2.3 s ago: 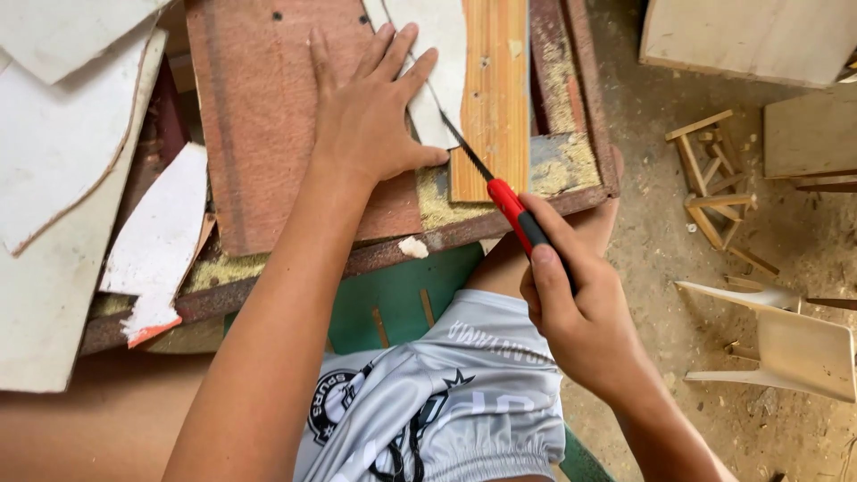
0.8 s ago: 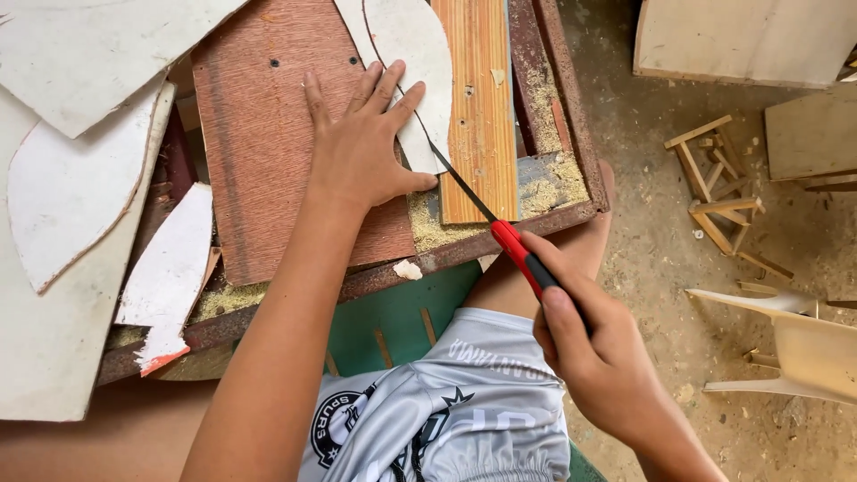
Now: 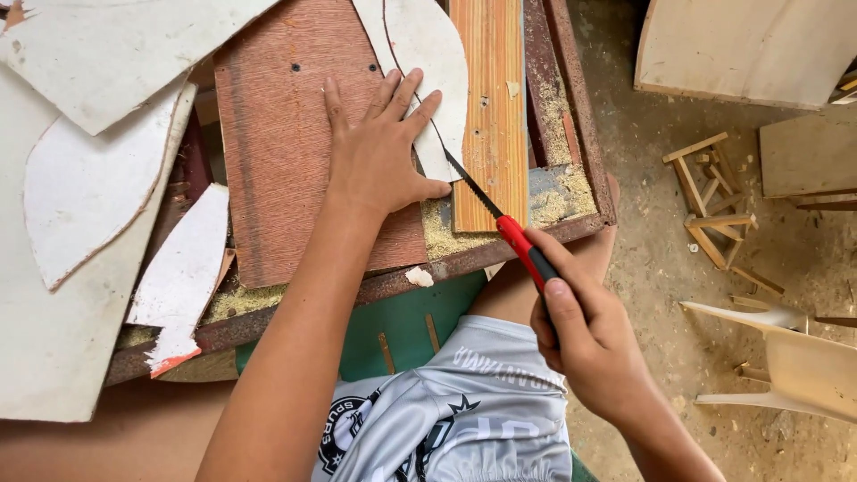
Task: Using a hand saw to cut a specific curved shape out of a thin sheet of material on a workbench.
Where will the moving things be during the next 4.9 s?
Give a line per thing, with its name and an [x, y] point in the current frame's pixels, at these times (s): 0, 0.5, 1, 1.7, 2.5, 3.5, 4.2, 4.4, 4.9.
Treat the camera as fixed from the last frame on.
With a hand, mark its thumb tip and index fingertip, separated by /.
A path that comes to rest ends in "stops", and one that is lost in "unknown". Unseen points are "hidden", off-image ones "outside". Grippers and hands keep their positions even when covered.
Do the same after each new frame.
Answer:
hand saw with red and black handle: [512, 230] [481, 174] [464, 187] [451, 162] [512, 238] [457, 168] [449, 182] [468, 165] [442, 170]
left hand: [452, 189]/[439, 91] [452, 187]/[437, 90] [450, 186]/[436, 92] [441, 186]/[427, 87] [441, 184]/[426, 81] [444, 185]/[429, 86] [438, 177]/[431, 83] [444, 186]/[433, 83] [454, 187]/[434, 86]
right hand: [552, 283]/[532, 227] [512, 200]/[492, 164] [491, 217]/[474, 179] [476, 202]/[461, 161] [557, 301]/[530, 241] [486, 200]/[475, 170] [447, 234]/[444, 223] [479, 193]/[460, 202] [449, 224]/[440, 209]

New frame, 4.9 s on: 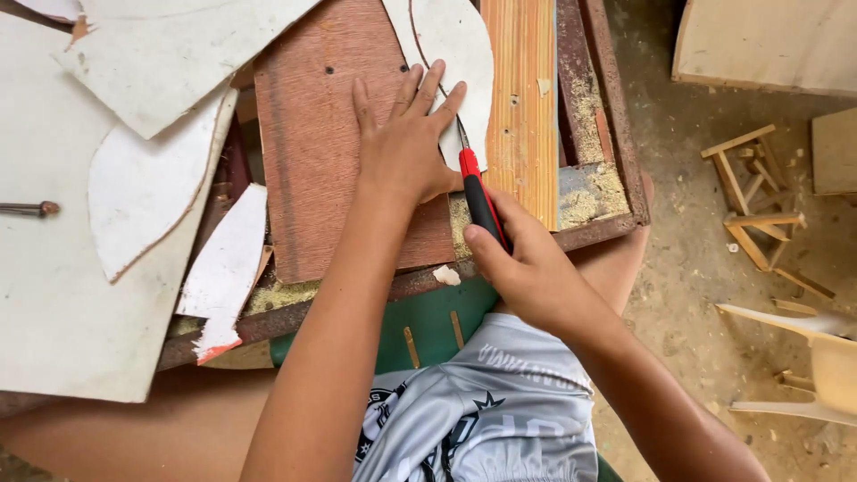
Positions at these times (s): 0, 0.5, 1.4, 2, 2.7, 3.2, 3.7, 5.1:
hand saw with red and black handle: [470, 166] [505, 180] [538, 175] [572, 252] [567, 234] [565, 234] [570, 242] [535, 195]
off-white leaf-shaped cutout: [455, 56] [455, 56] [455, 56] [455, 56] [455, 56] [455, 57] [446, 39] [446, 39]
left hand: [481, 182]/[463, 81] [469, 185]/[465, 85] [470, 187]/[469, 89] [477, 182]/[466, 86] [465, 181]/[458, 86] [474, 175]/[474, 97] [467, 173]/[472, 101] [480, 170]/[480, 94]
right hand: [477, 220]/[467, 205] [529, 239]/[524, 219] [592, 226]/[570, 175] [624, 338]/[610, 260] [626, 308]/[599, 245] [615, 306]/[590, 243] [628, 320]/[607, 253] [578, 264]/[561, 211]

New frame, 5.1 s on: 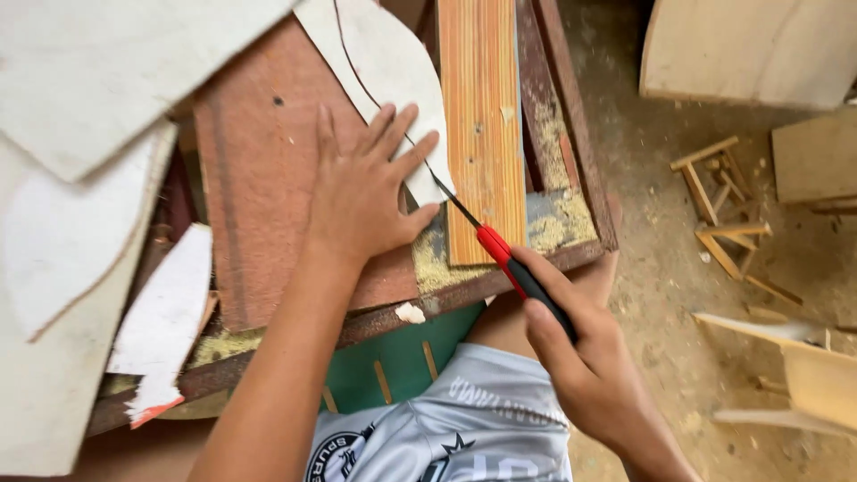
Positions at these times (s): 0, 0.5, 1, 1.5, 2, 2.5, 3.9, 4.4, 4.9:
hand saw with red and black handle: [491, 242] [546, 303] [538, 293] [479, 229] [478, 232] [510, 260] [456, 208] [448, 218] [430, 226]
left hand: [440, 211]/[436, 135] [436, 209]/[436, 136] [436, 209]/[435, 137] [439, 212]/[435, 139] [437, 212]/[434, 138] [440, 213]/[438, 140] [436, 216]/[435, 144] [433, 220]/[436, 147] [433, 226]/[436, 157]
right hand: [537, 316]/[519, 257] [598, 378]/[568, 310] [591, 373]/[565, 302] [509, 284]/[490, 226] [523, 298]/[501, 245] [563, 326]/[544, 269] [495, 232]/[471, 202] [472, 266]/[458, 219] [438, 285]/[421, 256]

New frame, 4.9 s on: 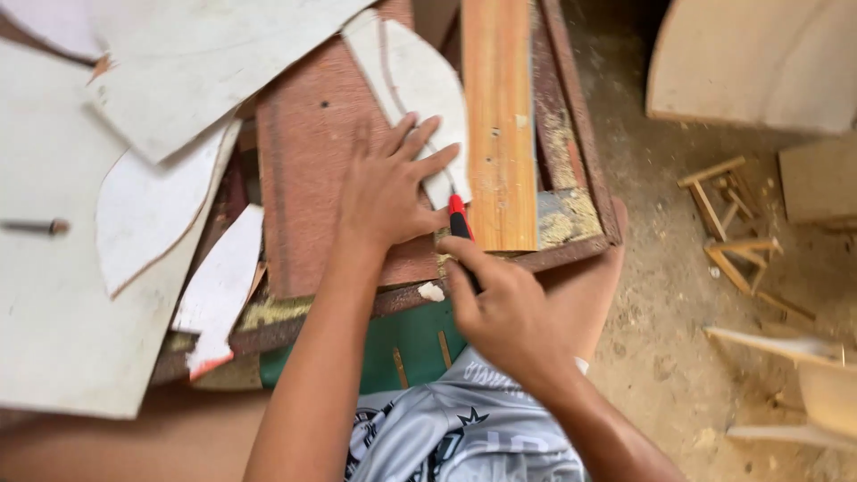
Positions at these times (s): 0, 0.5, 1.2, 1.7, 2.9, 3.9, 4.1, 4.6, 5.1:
hand saw with red and black handle: [457, 210] [474, 213] [488, 176] [489, 203] [523, 229] [527, 245] [521, 247] [512, 235] [507, 220]
off-white leaf-shaped cutout: [428, 84] [428, 84] [428, 84] [428, 84] [428, 84] [428, 84] [428, 84] [428, 84] [436, 103]
narrow curved white offcut strip: [387, 96] [387, 96] [387, 96] [387, 96] [387, 96] [387, 96] [387, 96] [387, 96] [395, 118]
left hand: [457, 217]/[461, 156] [465, 218]/[462, 155] [461, 217]/[463, 154] [455, 217]/[435, 150] [461, 207]/[450, 133] [462, 208]/[467, 149] [462, 208]/[468, 149] [460, 207]/[467, 149] [457, 209]/[476, 137]
right hand: [462, 261]/[448, 237] [503, 259]/[482, 234] [508, 195]/[489, 173] [520, 242]/[525, 245] [564, 287]/[563, 256] [564, 306]/[548, 253] [555, 305]/[541, 250] [545, 290]/[524, 235] [540, 274]/[531, 226]

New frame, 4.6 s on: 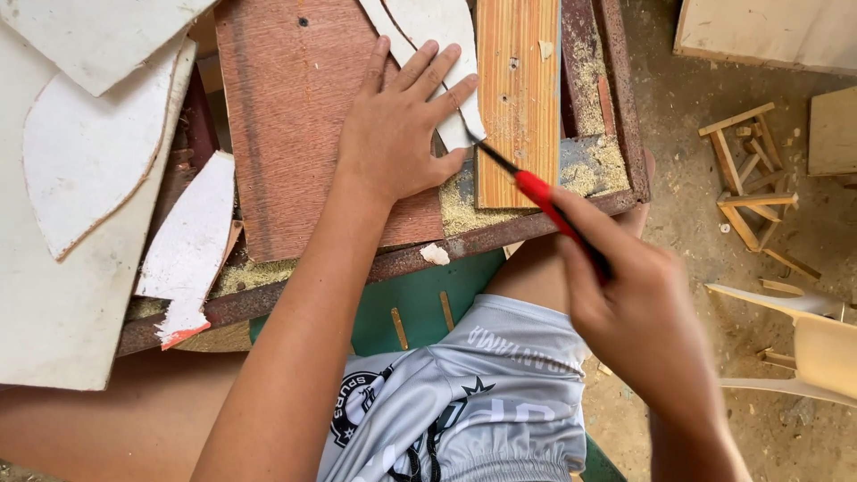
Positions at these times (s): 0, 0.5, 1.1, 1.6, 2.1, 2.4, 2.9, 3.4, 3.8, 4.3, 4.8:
hand saw with red and black handle: [533, 186] [531, 167] [636, 195] [670, 240] [687, 263] [597, 222] [602, 292] [550, 219] [545, 215] stops
off-white leaf-shaped cutout: [439, 21] [443, 9] [438, 1] outside outside [377, 5] [342, 26] [404, 157] [405, 173] stops
narrow curved white offcut strip: [396, 40] [388, 24] [401, 11] outside [407, 21] outside [375, 1] outside stops
left hand: [467, 149]/[479, 75] [464, 151]/[491, 59] [452, 108]/[452, 41] [459, 89]/[429, 44] [426, 77]/[428, 28] [412, 99]/[408, 41] [332, 120]/[336, 52] [353, 216]/[398, 215] [366, 254]/[345, 218] [359, 247]/[367, 250] [355, 232]/[371, 239]
right hand: [569, 253]/[548, 186] [567, 236]/[560, 176] [708, 270]/[706, 214] unknown

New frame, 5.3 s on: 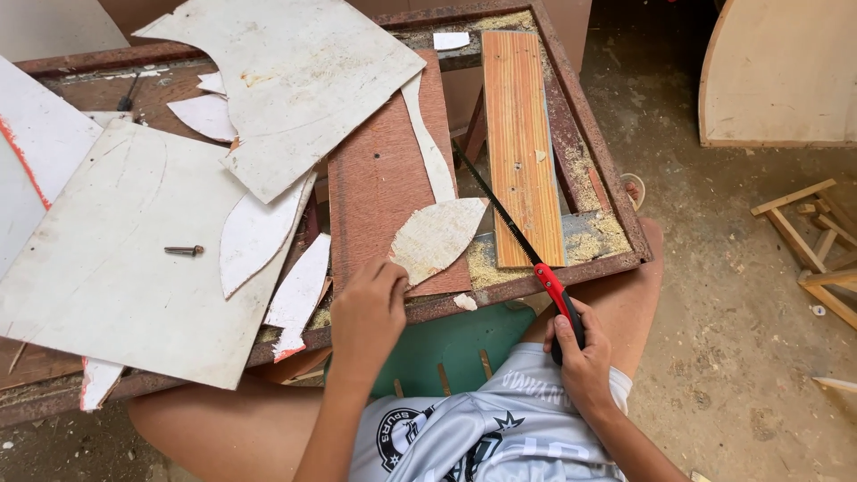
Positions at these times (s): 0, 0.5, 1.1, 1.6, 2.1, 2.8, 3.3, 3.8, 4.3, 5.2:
hand saw with red and black handle: [545, 273] [545, 272] [543, 272] [574, 268] [578, 266] [572, 266] [567, 266] stops
off-white leaf-shaped cutout: [434, 238] [435, 237] [436, 237] [439, 246] [403, 220] [414, 216] [393, 230] [396, 215] stops
bright white leaf-shaped template: [257, 233] [257, 233] [257, 233] [257, 233] [257, 233] [257, 233] [257, 233] [257, 233] [241, 231] [365, 221]
left hand: [398, 282]/[400, 286] [409, 282]/[407, 289] [404, 267]/[397, 286] [428, 309]/[406, 266] [380, 277]/[393, 281] [411, 275]/[386, 254] [409, 282]/[380, 271] [336, 255]/[314, 232] [235, 287]/[206, 279] [338, 146]/[336, 171]
right hand: [559, 318]/[556, 300] [559, 317]/[554, 301] [559, 317]/[555, 301] [589, 315]/[580, 300] [591, 312]/[581, 299] [586, 312]/[578, 302] stops

